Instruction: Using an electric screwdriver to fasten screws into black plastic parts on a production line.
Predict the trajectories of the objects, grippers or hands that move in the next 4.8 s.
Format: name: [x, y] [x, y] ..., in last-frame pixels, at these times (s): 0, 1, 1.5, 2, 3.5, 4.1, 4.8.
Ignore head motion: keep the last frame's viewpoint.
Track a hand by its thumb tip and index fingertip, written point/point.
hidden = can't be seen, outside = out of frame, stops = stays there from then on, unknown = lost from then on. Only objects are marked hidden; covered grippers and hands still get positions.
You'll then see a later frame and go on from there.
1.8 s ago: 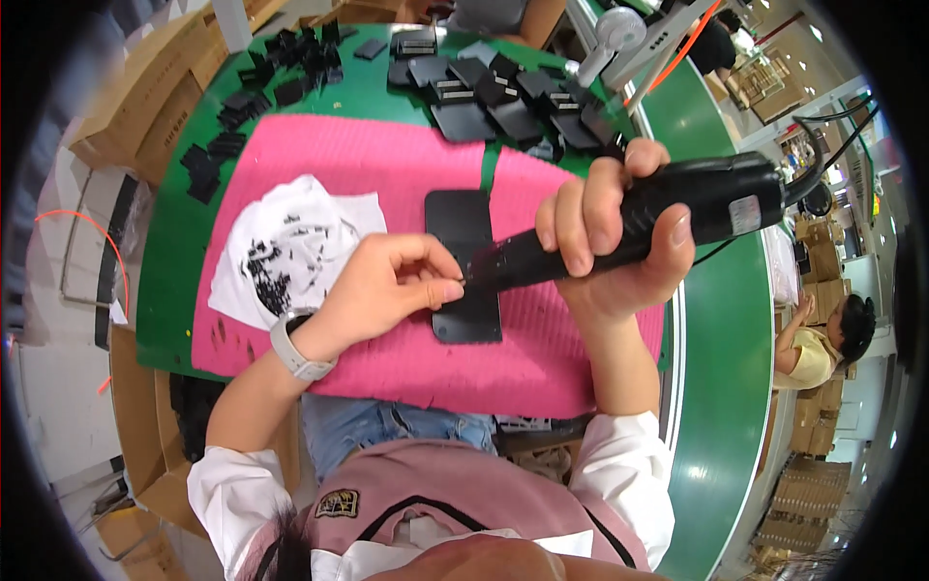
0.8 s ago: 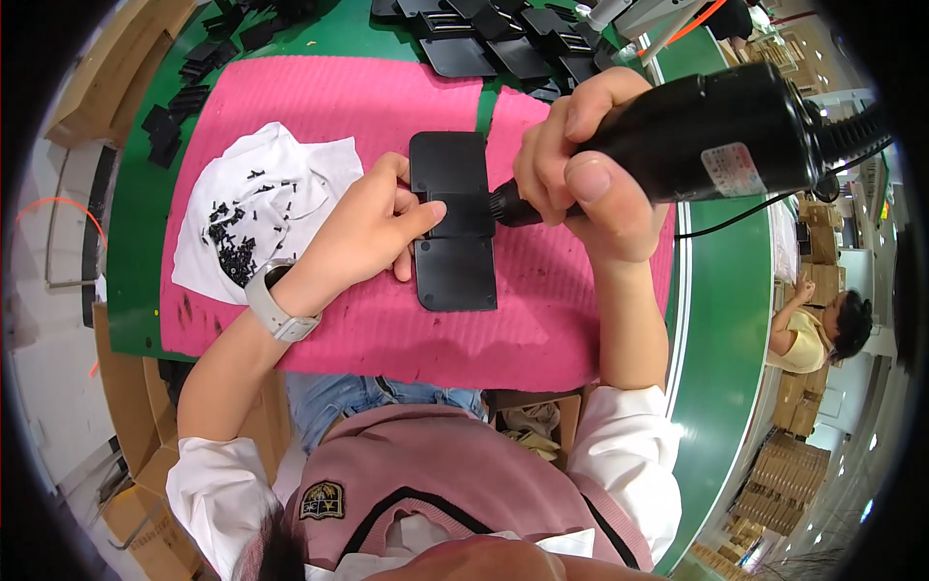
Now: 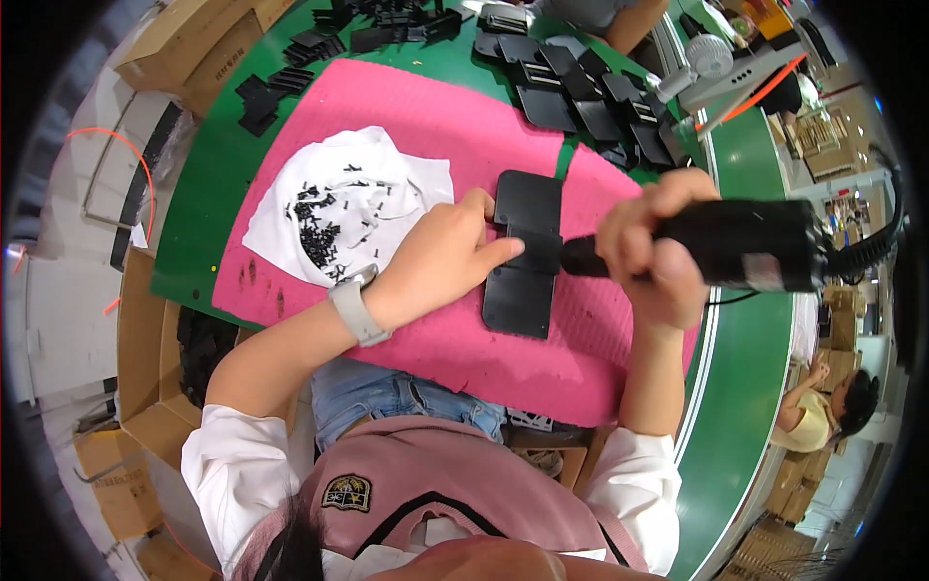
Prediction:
black electric screwdriver: [697, 247] [696, 242] [705, 230] [719, 264] [695, 190] [723, 262] [712, 286]
black plastic base plate: [524, 254] [531, 255] [531, 255] [531, 255] [523, 265] [528, 257] [151, 315]
left hand: [510, 238]/[493, 215] [374, 209]/[368, 203] [361, 195]/[349, 197] [512, 242]/[513, 246] [510, 240]/[499, 225] [523, 249]/[500, 225] [123, 324]/[132, 333]
right hand: [671, 259]/[665, 203] [680, 264]/[666, 196] [683, 243]/[673, 182] [794, 271]/[780, 202] [562, 197]/[582, 163] [612, 267]/[635, 192] [637, 187]/[663, 147]

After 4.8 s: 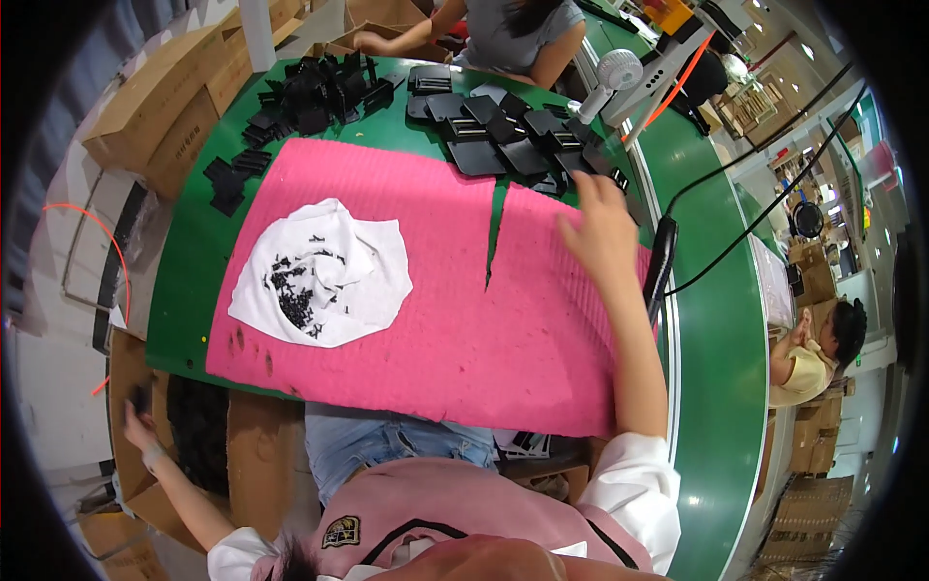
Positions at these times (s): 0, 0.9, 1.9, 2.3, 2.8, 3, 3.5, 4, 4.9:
black electric screwdriver: [660, 266] [660, 266] [660, 266] [660, 266] [660, 266] [660, 266] [652, 279] [654, 232] [628, 235]
black plastic base plate: hidden [311, 232] [264, 287] [353, 293] [472, 305] stops
small black plastic cover: hidden hidden [279, 263] [359, 289] [474, 299] [471, 295] [481, 298] stops
left hand: [113, 407]/[123, 416] [308, 266]/[287, 211] [242, 290]/[248, 243] [345, 296]/[351, 253] [299, 309]/[295, 294] [302, 307]/[295, 297] [294, 265]/[286, 271] [465, 285]/[461, 298] [460, 271]/[463, 277]
right hand: [563, 208]/[578, 168] [349, 294]/[338, 226] [299, 287]/[299, 241] [386, 325]/[389, 294] [489, 319]/[496, 294] [488, 314]/[492, 291] [647, 271]/[664, 260] [652, 240]/[645, 189] [725, 259]/[660, 174]

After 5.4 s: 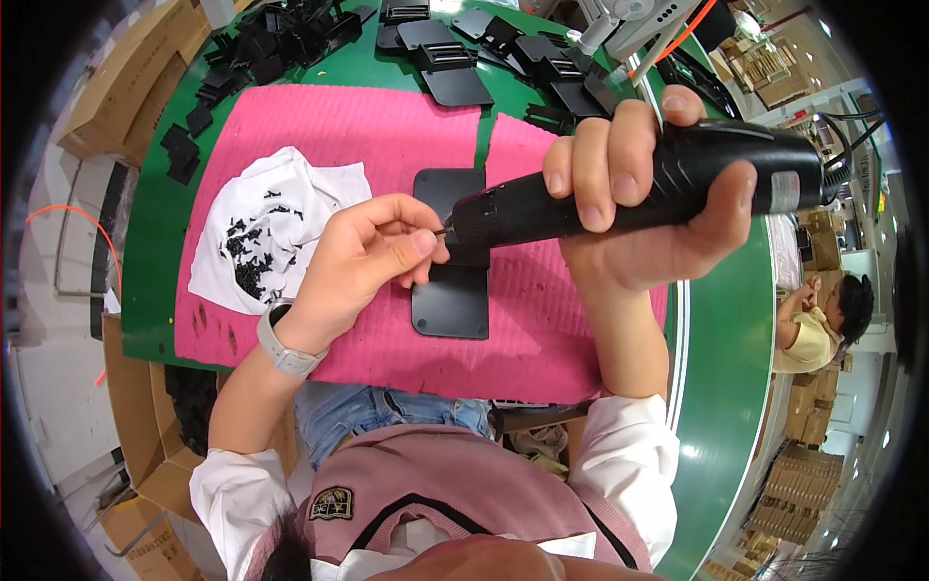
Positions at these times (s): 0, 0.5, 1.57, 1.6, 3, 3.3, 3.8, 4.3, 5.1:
black electric screwdriver: [639, 186] [586, 173] [582, 301] [578, 301] [645, 177] [631, 165] [625, 166] [679, 207] [661, 252]
black plastic base plate: [451, 256] [447, 259] [391, 283] [391, 283] [446, 256] [451, 252] [451, 249] [438, 261] [327, 281]
small black plastic cover: [464, 253] [455, 252] [393, 276] [393, 276] [450, 250] [456, 247] [456, 244] [444, 254] hidden
left hand: [432, 236]/[436, 230] [431, 235]/[417, 220] [350, 263]/[348, 247] [328, 269]/[326, 256] [436, 304]/[420, 222] [436, 300]/[430, 226] [436, 301]/[428, 232] [427, 292]/[411, 242] [350, 282]/[320, 192]
right hand: [750, 178]/[678, 86] [560, 175]/[512, 116] [612, 404]/[576, 249] [606, 405]/[569, 251] [704, 185]/[622, 118] [639, 176]/[574, 124] [568, 218]/[544, 174] [675, 228]/[628, 144] [396, 327]/[411, 274]

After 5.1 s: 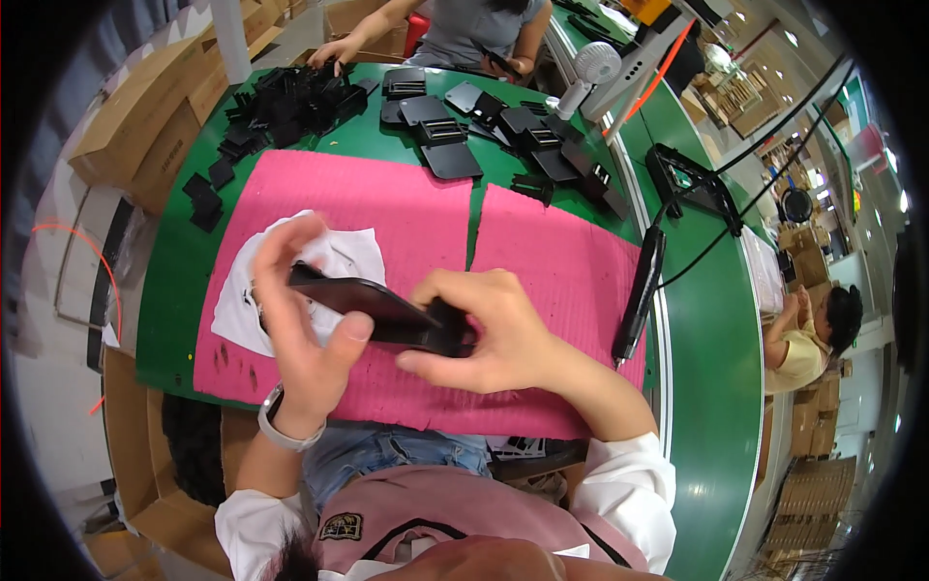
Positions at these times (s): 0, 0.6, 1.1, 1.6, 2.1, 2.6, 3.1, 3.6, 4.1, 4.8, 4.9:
black plastic base plate: [380, 309] [105, 375] hidden hidden hidden hidden hidden hidden hidden hidden hidden
black plastic base plate: hidden hidden [595, 171] [343, 231] [184, 346] [192, 329] [219, 303] [275, 322] [404, 309] [458, 290] [453, 290]
small black plastic cover: hidden hidden hidden hidden hidden [233, 197] [236, 193] [274, 287] [413, 307] [461, 283] [457, 284]
left hand: [376, 322]/[347, 251] [86, 378]/[89, 359] [119, 430]/[129, 422] [320, 270]/[323, 220] [152, 354]/[151, 329] [154, 335]/[161, 306] [187, 305]/[188, 279] [235, 306]/[251, 280] [382, 286]/[392, 270] [271, 296]/[266, 272] [274, 296]/[268, 277]
right hand: [409, 364]/[421, 320] [525, 187]/[542, 143] [600, 190]/[611, 163] [383, 263]/[392, 170] [219, 225]/[223, 192] [241, 194]/[240, 178] [238, 200]/[247, 182] [297, 297]/[277, 275] [433, 337]/[426, 311] [481, 304]/[480, 287] [476, 305]/[475, 286]

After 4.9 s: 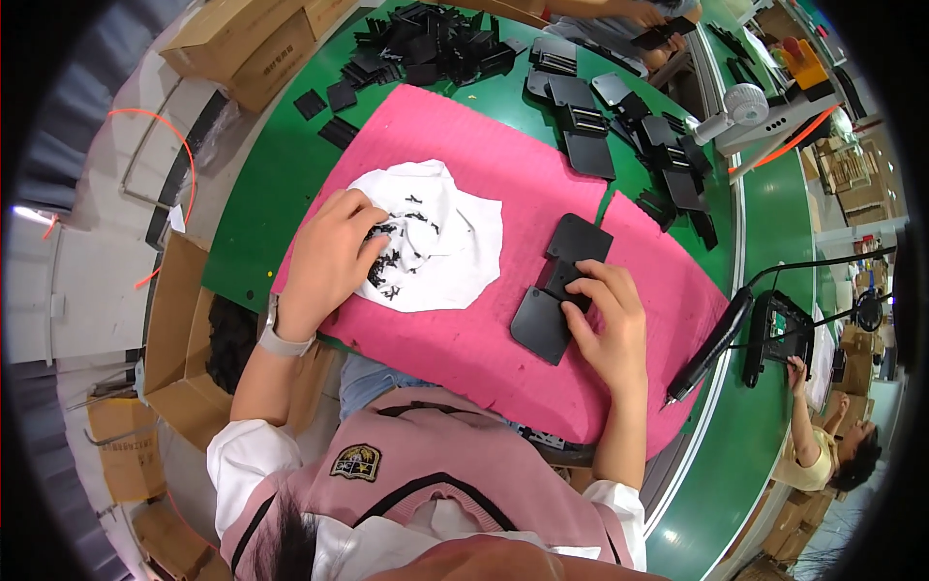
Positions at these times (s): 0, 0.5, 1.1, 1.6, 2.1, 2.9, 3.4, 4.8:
black electric screwdriver: [711, 344] [711, 344] [712, 342] [711, 334] [781, 246] [772, 260] [777, 262] [756, 281]
left hand: [381, 237]/[380, 217] [364, 235]/[361, 227] [366, 234]/[359, 230] [366, 207]/[360, 205] [539, 221]/[539, 216] [569, 253]/[576, 245] [564, 255]/[568, 245] [558, 242]/[545, 216]
right hand: [575, 307]/[581, 291] [652, 327]/[662, 313] [710, 345]/[720, 341] [708, 310]/[726, 313] [800, 243]/[779, 180] [789, 253]/[761, 184] [783, 248]/[758, 193] [770, 297]/[727, 211]

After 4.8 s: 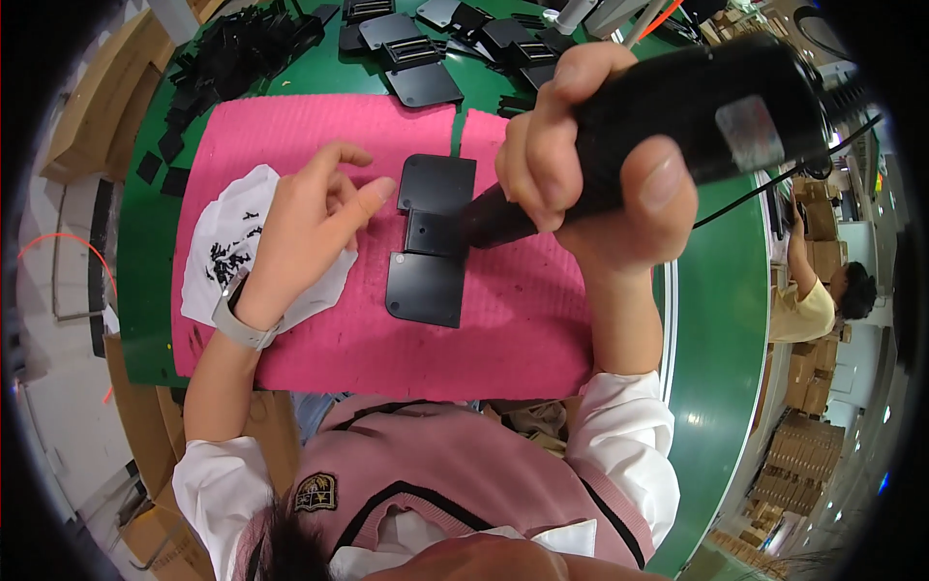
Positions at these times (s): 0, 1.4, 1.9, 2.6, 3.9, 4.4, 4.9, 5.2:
black electric screwdriver: [646, 141] [568, 205] [538, 202] [548, 185] [543, 162] [506, 142] [626, 167] [618, 218]
small black plastic cover: [434, 234] [434, 238] [415, 246] [415, 246] [436, 243] [434, 247] [436, 244] [417, 229]
left hand: [391, 197]/[378, 174] [413, 238]/[394, 210] [268, 242]/[263, 239] [382, 262]/[377, 253] [415, 222]/[407, 205] [411, 230]/[402, 211] [414, 264]/[397, 196] [398, 276]/[392, 205]
right hand: [677, 156]/[552, 57] [549, 265]/[527, 171] [577, 251]/[516, 158] [734, 223]/[619, 104] [448, 215]/[451, 150] [406, 211]/[413, 155] [581, 165]/[567, 93] [595, 222]/[634, 170]

